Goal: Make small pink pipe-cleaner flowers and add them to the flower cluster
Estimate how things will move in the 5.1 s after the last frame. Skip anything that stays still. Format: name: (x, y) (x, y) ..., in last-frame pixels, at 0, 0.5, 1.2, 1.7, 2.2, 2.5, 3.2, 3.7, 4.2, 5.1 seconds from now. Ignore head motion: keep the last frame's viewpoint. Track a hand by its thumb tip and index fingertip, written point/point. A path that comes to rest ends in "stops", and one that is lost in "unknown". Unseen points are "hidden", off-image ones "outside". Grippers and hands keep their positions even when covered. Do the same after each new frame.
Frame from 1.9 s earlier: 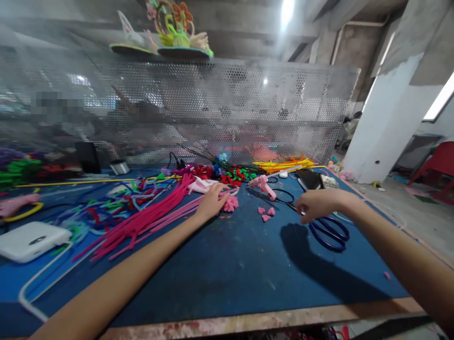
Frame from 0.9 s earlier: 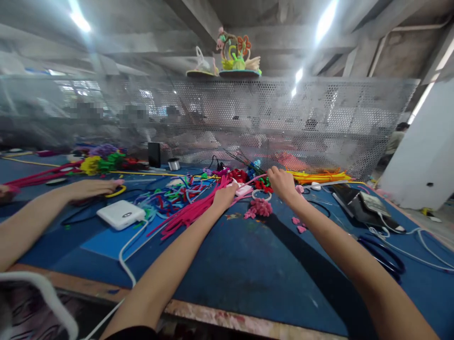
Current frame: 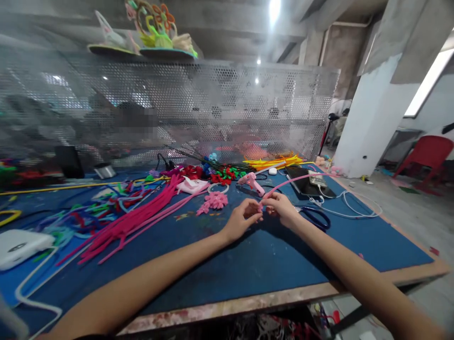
long pink pipe cleaner: (298, 178) (335, 214) (300, 262) (324, 231) (315, 211) (323, 224) (322, 244) (314, 252) (300, 239) (279, 193)
left hand: (263, 213)/(261, 207) (256, 208)/(256, 202) (260, 211)/(256, 205) (258, 209)/(252, 204) (257, 209)/(254, 204) (257, 210)/(257, 205) (259, 211)/(261, 206) (259, 211)/(264, 207) (259, 209)/(261, 205) (252, 196)/(250, 198)
right hand: (262, 201)/(264, 201) (266, 204)/(269, 203) (263, 211)/(262, 209) (262, 206)/(263, 206) (264, 205)/(262, 206) (264, 206)/(262, 207) (263, 208)/(261, 208) (265, 208)/(265, 210) (261, 204)/(261, 206) (250, 197)/(251, 201)

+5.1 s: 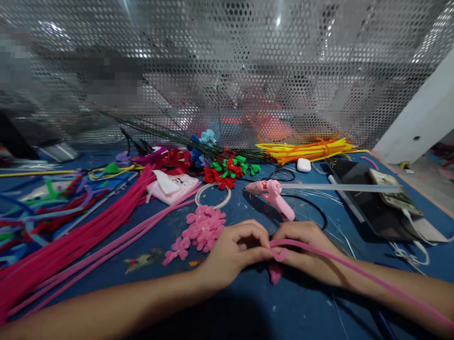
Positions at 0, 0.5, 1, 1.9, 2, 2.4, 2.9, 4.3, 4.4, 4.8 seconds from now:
long pink pipe cleaner: (355, 268) (349, 242) (348, 247) (348, 260) (347, 248) (337, 214) (346, 249) (351, 236) (342, 233) (341, 243)
left hand: (276, 252)/(271, 254) (272, 249)/(267, 248) (270, 246)/(269, 244) (270, 245)/(270, 248) (270, 248)/(271, 249) (270, 247)/(269, 254) (271, 256)/(271, 250) (263, 262)/(276, 262) (261, 266)/(277, 265) (268, 265)/(272, 262)
right hand: (270, 253)/(272, 260) (273, 248)/(270, 248) (273, 246)/(267, 241) (277, 245)/(271, 249) (274, 246)/(272, 251) (272, 246)/(274, 259) (273, 252)/(277, 273) (271, 251)/(274, 268) (271, 255)/(271, 266) (272, 262)/(269, 264)

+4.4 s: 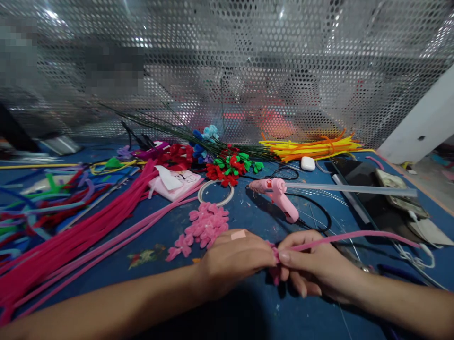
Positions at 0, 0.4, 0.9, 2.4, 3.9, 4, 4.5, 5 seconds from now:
long pink pipe cleaner: (351, 235) (350, 245) (357, 256) (280, 262) (286, 308) (288, 309) (290, 302) (287, 302)
left hand: (266, 266)/(283, 266) (274, 265)/(278, 262) (272, 259)/(276, 255) (280, 258)/(280, 274) (283, 246)/(269, 249) (284, 251)/(270, 251) (280, 248)/(275, 249) (277, 257)/(273, 256)
right hand: (277, 255)/(276, 266) (278, 262)/(274, 264) (277, 259)/(280, 260) (297, 304)/(280, 287) (271, 257)/(275, 265) (271, 258)/(277, 266) (273, 256)/(278, 260) (272, 255)/(279, 253)

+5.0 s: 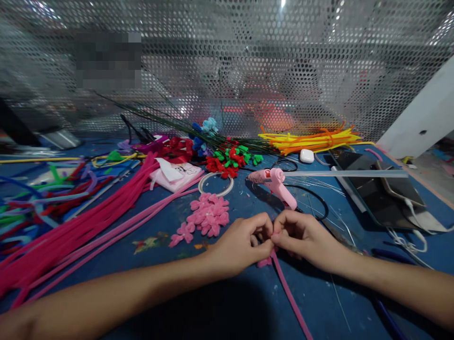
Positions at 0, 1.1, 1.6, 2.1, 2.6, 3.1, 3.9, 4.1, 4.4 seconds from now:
long pink pipe cleaner: (284, 281) (197, 295) (210, 287) (224, 288) (215, 300) (209, 307) (190, 306) (189, 304) (198, 295)
left hand: (274, 242)/(271, 241) (276, 230)/(274, 235) (277, 229)/(276, 235) (279, 239)/(278, 245) (279, 251)/(275, 258) (279, 257)/(273, 264) (277, 235)/(273, 238) stops
right hand: (269, 239)/(276, 238) (276, 227)/(279, 232) (281, 229)/(281, 231) (284, 231)/(288, 235) (284, 242)/(284, 248) (282, 246)/(279, 248) (280, 234)/(279, 233) (279, 233)/(277, 236) (278, 235)/(279, 239)

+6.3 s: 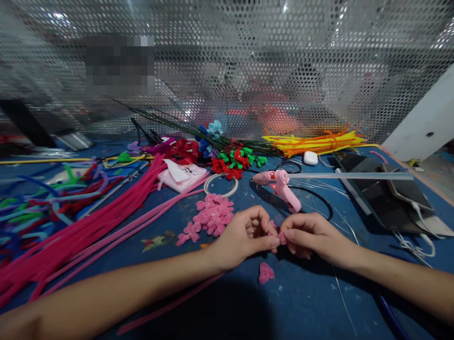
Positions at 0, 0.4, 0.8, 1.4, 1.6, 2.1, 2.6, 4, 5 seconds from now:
long pink pipe cleaner: (207, 282) (207, 283) (207, 284) (213, 283) (212, 283) (200, 299) (200, 299) (209, 296) (211, 298)
left hand: (281, 241)/(265, 231) (281, 241)/(261, 229) (281, 241)/(262, 233) (281, 234)/(266, 228) (281, 237)/(266, 230) (282, 249)/(286, 255) (285, 259)/(286, 265) (277, 232)/(282, 236) (277, 244)/(281, 248)
right hand: (282, 233)/(286, 246) (285, 236)/(287, 248) (282, 235)/(284, 251) (281, 231)/(280, 230) (282, 237)/(284, 235) (287, 267)/(291, 248) (283, 275)/(293, 251) (281, 238)/(280, 243) (284, 252)/(279, 253)

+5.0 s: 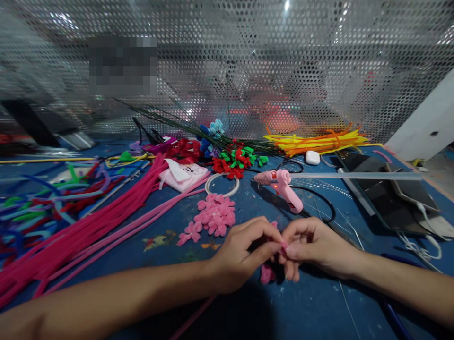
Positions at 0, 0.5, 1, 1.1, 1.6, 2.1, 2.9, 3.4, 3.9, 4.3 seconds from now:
right hand: (286, 253)/(281, 255) (285, 257)/(281, 258) (285, 252)/(280, 257) (286, 252)/(280, 255) (285, 254)/(281, 256) (286, 256)/(282, 257) (284, 246)/(282, 247) (283, 245)/(282, 244) (283, 244)/(283, 233) (281, 252)/(288, 237)

